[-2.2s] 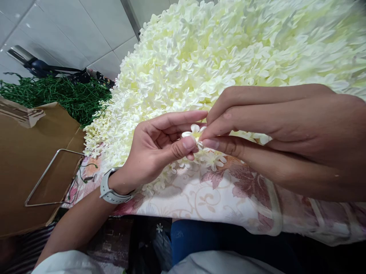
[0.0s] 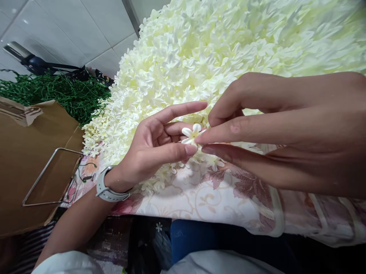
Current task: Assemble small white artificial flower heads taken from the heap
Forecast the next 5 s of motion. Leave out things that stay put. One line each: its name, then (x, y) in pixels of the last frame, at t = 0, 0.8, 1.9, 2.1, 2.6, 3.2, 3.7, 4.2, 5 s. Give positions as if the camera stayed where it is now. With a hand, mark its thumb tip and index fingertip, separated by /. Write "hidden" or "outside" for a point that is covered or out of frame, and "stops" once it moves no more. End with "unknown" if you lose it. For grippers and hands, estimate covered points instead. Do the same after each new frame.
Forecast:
left hand: (204, 153)/(209, 108) (205, 150)/(210, 120) (208, 142)/(217, 122) (219, 156)/(221, 117) (211, 151)/(216, 114) (211, 144)/(208, 100) (213, 143)/(216, 108) (214, 148)/(217, 110) (216, 149)/(214, 103)
right hand: (208, 143)/(228, 156) (212, 141)/(216, 160) (203, 143)/(211, 154) (202, 137)/(211, 148) (209, 115)/(216, 125) (208, 138)/(210, 143) (205, 139)/(210, 152) (209, 139)/(217, 159) (210, 116)/(222, 130)

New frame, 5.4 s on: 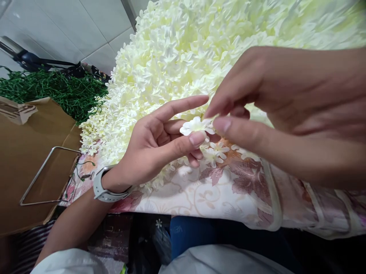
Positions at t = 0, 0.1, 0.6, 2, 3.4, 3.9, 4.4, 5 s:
stack of white flower petals: (196, 128) (192, 129) (193, 135) (183, 125) (191, 126) (196, 127) (201, 131) (203, 140)
left hand: (210, 141)/(212, 102) (208, 142)/(209, 101) (207, 141)/(216, 105) (204, 118)/(190, 125) (200, 126)/(204, 103) (212, 124)/(195, 126) (218, 169)/(205, 131) (214, 157)/(206, 144)
right hand: (213, 118)/(214, 124) (207, 136)/(210, 142) (200, 127)/(218, 129) (204, 119)/(215, 135) (207, 132)/(206, 145) (204, 129)/(207, 143) (207, 130)/(220, 151) (208, 139)/(217, 163)

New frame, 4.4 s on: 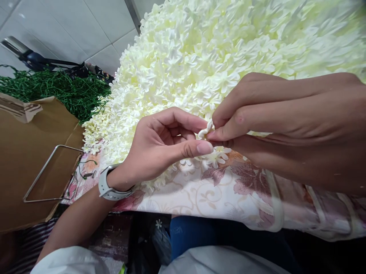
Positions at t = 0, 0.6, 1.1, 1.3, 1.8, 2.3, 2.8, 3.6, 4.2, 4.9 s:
stack of white flower petals: (205, 132) (207, 140) (207, 145) (207, 147) (200, 133) (195, 120) (197, 126) (198, 129) (185, 123) (201, 129)
left hand: (222, 168)/(209, 131) (218, 157)/(210, 144) (221, 159)/(204, 152) (224, 171)/(204, 153) (219, 148)/(202, 137) (211, 139)/(196, 122) (203, 136)/(195, 132) (207, 142)/(198, 136) (201, 113)/(188, 126) (208, 139)/(201, 136)
right hand: (211, 130)/(224, 152) (212, 140)/(220, 162) (204, 155)/(220, 170) (203, 153)/(218, 167) (203, 144)/(219, 155) (216, 98)/(231, 104) (201, 140)/(208, 144) (217, 119)/(228, 131) (223, 96)/(238, 99) (206, 135)/(214, 150)

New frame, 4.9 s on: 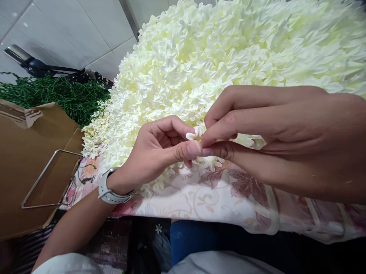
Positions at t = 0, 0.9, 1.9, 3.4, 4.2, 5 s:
stack of white flower petals: (196, 135) (195, 130) (189, 140) (196, 131) (196, 133) (190, 126)
left hand: (202, 144)/(196, 141) (203, 143)/(188, 137) (217, 161)/(194, 142) (214, 161)/(215, 132) (212, 157)/(208, 132) (213, 149)/(204, 126)
right hand: (201, 141)/(208, 155) (206, 127)/(216, 139) (210, 124)/(220, 135) (209, 128)/(216, 143) (222, 97)/(229, 108) (207, 127)/(198, 122)

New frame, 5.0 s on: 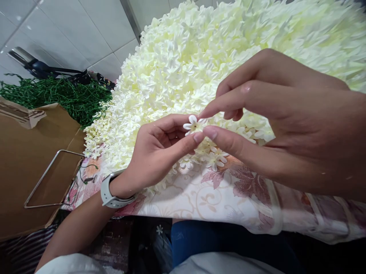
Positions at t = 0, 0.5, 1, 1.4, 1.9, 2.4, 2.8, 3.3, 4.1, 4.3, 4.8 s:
stack of white flower petals: (194, 126) (193, 132) (198, 132) (201, 139) (198, 144) (197, 145) (195, 143) (180, 120) (198, 131) (201, 129) (200, 127)
left hand: (216, 148)/(208, 125) (206, 153)/(212, 134) (214, 158)/(229, 128) (209, 149)/(205, 113) (220, 162)/(214, 119) (222, 167)/(212, 131) (216, 164)/(208, 126) (194, 129)/(192, 111) (218, 154)/(203, 123) (212, 148)/(203, 125) (198, 136)/(202, 119)
right hand: (210, 126)/(201, 122) (208, 132)/(210, 146) (215, 127)/(210, 144) (216, 128)/(216, 149) (203, 137)/(213, 157) (194, 152)/(219, 165) (190, 139)/(210, 156) (209, 107)/(219, 130) (197, 128)/(212, 143) (191, 138)/(205, 141) (193, 131)/(211, 141)

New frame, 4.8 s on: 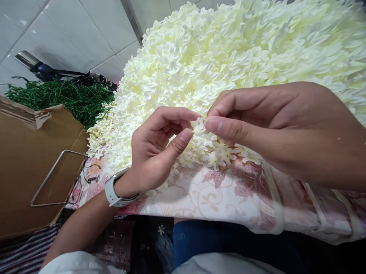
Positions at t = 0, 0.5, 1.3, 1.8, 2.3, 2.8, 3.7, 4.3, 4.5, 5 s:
small cream flower petal clump: hidden hidden hidden (107, 109) (116, 115) (107, 102) (198, 120) (199, 121) (200, 123) (203, 121)
left hand: (199, 136)/(203, 120) (192, 126)/(179, 95) (98, 85)/(99, 89) (114, 110)/(110, 108) (122, 115)/(118, 111) (109, 105)/(107, 100) (201, 129)/(199, 115) (201, 140)/(205, 120) (200, 140)/(213, 126) (193, 134)/(208, 128)
right hand: (194, 131)/(211, 141) (213, 118)/(221, 137) (209, 133)/(208, 141) (204, 138)/(206, 143) (202, 142)/(204, 146) (202, 145)/(206, 152) (209, 135)/(203, 125) (206, 125)/(197, 129) (203, 128)/(192, 130) (203, 130)/(190, 122)

